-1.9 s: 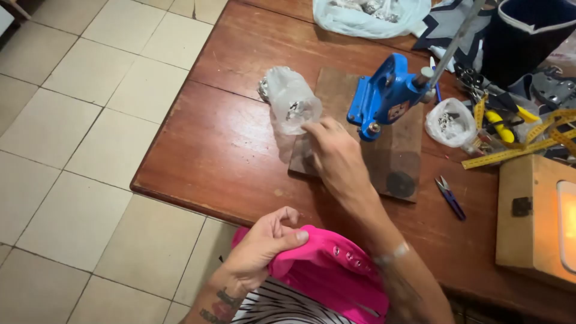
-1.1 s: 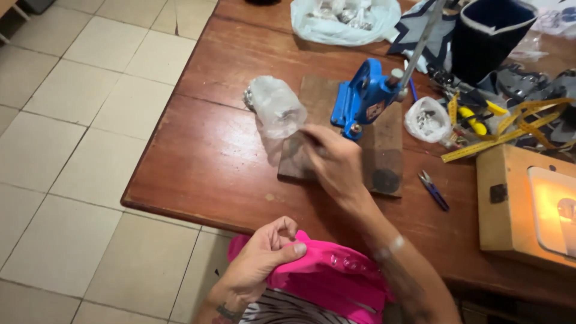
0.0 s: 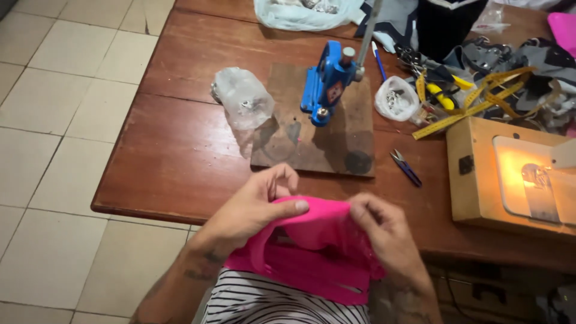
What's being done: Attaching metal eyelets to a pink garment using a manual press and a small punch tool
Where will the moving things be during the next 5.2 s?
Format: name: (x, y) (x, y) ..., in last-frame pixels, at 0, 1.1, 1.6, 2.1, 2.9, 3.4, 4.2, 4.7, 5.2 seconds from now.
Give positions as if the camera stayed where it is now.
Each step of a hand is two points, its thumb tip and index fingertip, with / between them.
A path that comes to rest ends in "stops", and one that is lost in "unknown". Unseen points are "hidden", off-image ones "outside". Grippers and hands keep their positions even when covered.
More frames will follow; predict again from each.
pink garment: (306, 248) (314, 179) (313, 180) (311, 182) (317, 209) (321, 213) (316, 180) (315, 178) (315, 176)
left hand: (309, 205)/(291, 195) (303, 104)/(304, 99) (299, 101)/(297, 97) (310, 101)/(311, 101) (315, 157)/(307, 149) (321, 165)/(307, 147) (313, 105)/(293, 96) (311, 102)/(297, 95) (314, 103)/(313, 94)
right hand: (353, 206)/(349, 217) (324, 103)/(324, 107) (323, 99)/(321, 104) (325, 104)/(325, 111) (327, 165)/(333, 153) (331, 161)/(336, 149) (332, 108)/(341, 103) (326, 105)/(333, 103) (323, 102)/(330, 101)

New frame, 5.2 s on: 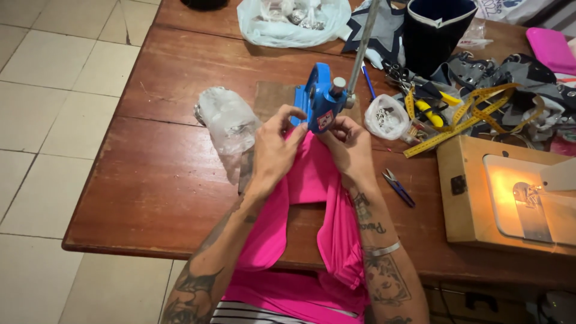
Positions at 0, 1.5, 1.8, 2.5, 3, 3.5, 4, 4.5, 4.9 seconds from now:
left hand: (305, 126)/(304, 117) (313, 145)/(314, 131) (311, 146)/(315, 128) (316, 143)/(315, 128) (313, 144)/(312, 128) stops
right hand: (314, 126)/(321, 124) (318, 130)/(332, 123) (318, 127)/(328, 124) (313, 128)/(330, 121) (310, 130)/(312, 129) (377, 124)/(376, 117) (381, 128)/(381, 120) (375, 121)/(376, 114) (393, 140)/(396, 129)

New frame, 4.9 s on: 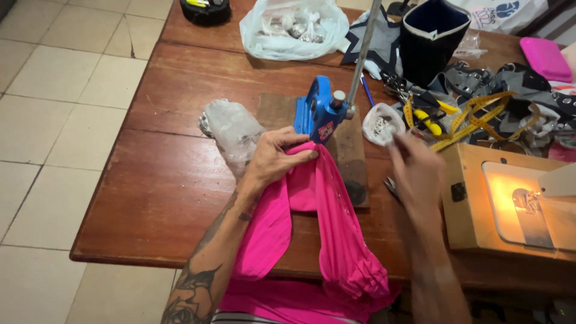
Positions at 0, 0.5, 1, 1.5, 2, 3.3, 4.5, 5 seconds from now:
pink garment: (311, 214) (310, 214) (371, 240) (348, 213) (347, 211) (347, 212) (350, 213) (345, 211)
right hand: (391, 146)/(393, 135) (368, 286)/(380, 271) (522, 275)/(529, 259) (411, 174)/(418, 159) (345, 173)/(343, 153) (380, 128)/(378, 124) (387, 124)/(391, 113) (346, 136)/(349, 133)

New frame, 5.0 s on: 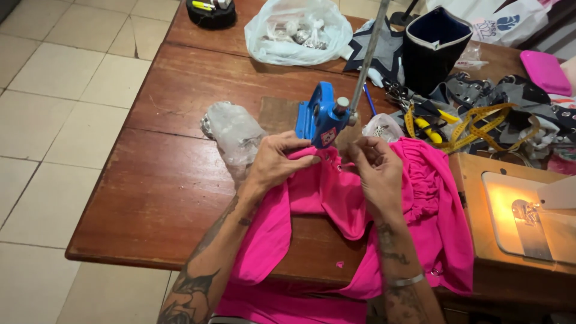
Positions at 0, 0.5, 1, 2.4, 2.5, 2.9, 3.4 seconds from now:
metal lever of the blue eyelet press: (370, 52) (370, 52) (370, 52) (370, 52) (370, 52) (370, 52) (407, 53)
left hand: (316, 159)/(315, 145) (316, 160)/(315, 146) (317, 161)/(316, 146) (303, 136)/(304, 135) (305, 137)/(304, 134) (318, 74)/(319, 69) outside
right hand: (349, 145)/(352, 143) (323, 157)/(330, 149) (309, 154)/(317, 149) (313, 156)/(317, 150) (315, 156)/(318, 148) (315, 159)/(317, 153) (318, 158)/(319, 154)

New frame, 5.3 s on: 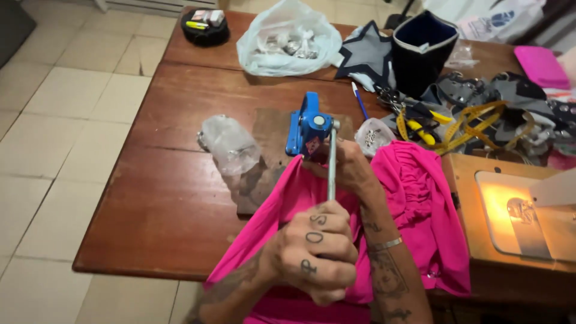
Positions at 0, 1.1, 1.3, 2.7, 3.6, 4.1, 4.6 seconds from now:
pink garment: (351, 225) (343, 227) (342, 231) (347, 265) (355, 248) (352, 251) (352, 256)
metal lever of the blue eyelet press: (331, 184) (340, 100) stops
small metal eyelet: hidden (305, 160) (306, 161) (297, 224) (299, 229) (302, 245) (298, 249)
left hand: (353, 293)/(335, 279) (282, 161)/(278, 153) (288, 165)/(288, 165) (299, 218)/(301, 219) (291, 229)/(297, 228) (293, 249)/(302, 242) (294, 250)/(302, 245)
right hand: (306, 164)/(311, 155) (319, 154)/(316, 144) (312, 159)/(311, 154) (300, 231)/(299, 224) (322, 255)/(322, 265) (304, 249)/(301, 257) (302, 260)/(304, 251)

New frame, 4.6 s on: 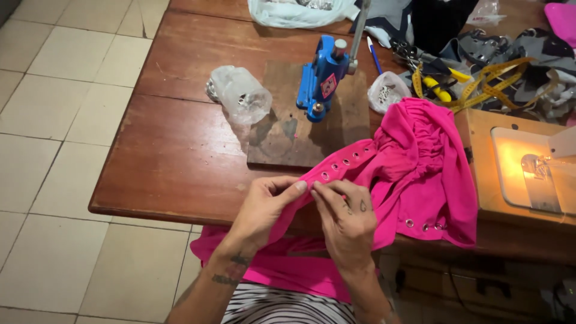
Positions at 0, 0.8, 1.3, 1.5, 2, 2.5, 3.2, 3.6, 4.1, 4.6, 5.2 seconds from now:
pink garment: (364, 189) (357, 192) (342, 194) (341, 190) (310, 194) (318, 193) (325, 197) (319, 196) (316, 198) (314, 190) (333, 185)
small metal eyelet: (310, 184) (304, 188) (306, 167) (332, 163) (343, 160) (325, 157) (325, 157) (325, 157) (325, 157) (325, 157) (321, 146)
left hand: (306, 185)/(314, 182) (313, 191)/(310, 194) (300, 178)/(297, 185) (270, 174)/(265, 182) (233, 145)/(226, 147) (260, 162)/(270, 158) (285, 167)/(301, 159) (285, 167)/(299, 160) (285, 166)/(296, 158) (287, 162)/(294, 152) (303, 141)/(299, 142)
right hand: (315, 192)/(317, 182) (348, 172)/(346, 179) (336, 151)/(334, 154) (374, 140)/(371, 151) (386, 154)/(397, 159) (381, 134)/(382, 126) (398, 146)/(403, 133) (415, 157)/(423, 158) (396, 153)/(400, 147) (414, 114)/(412, 100) (340, 158)/(343, 144)

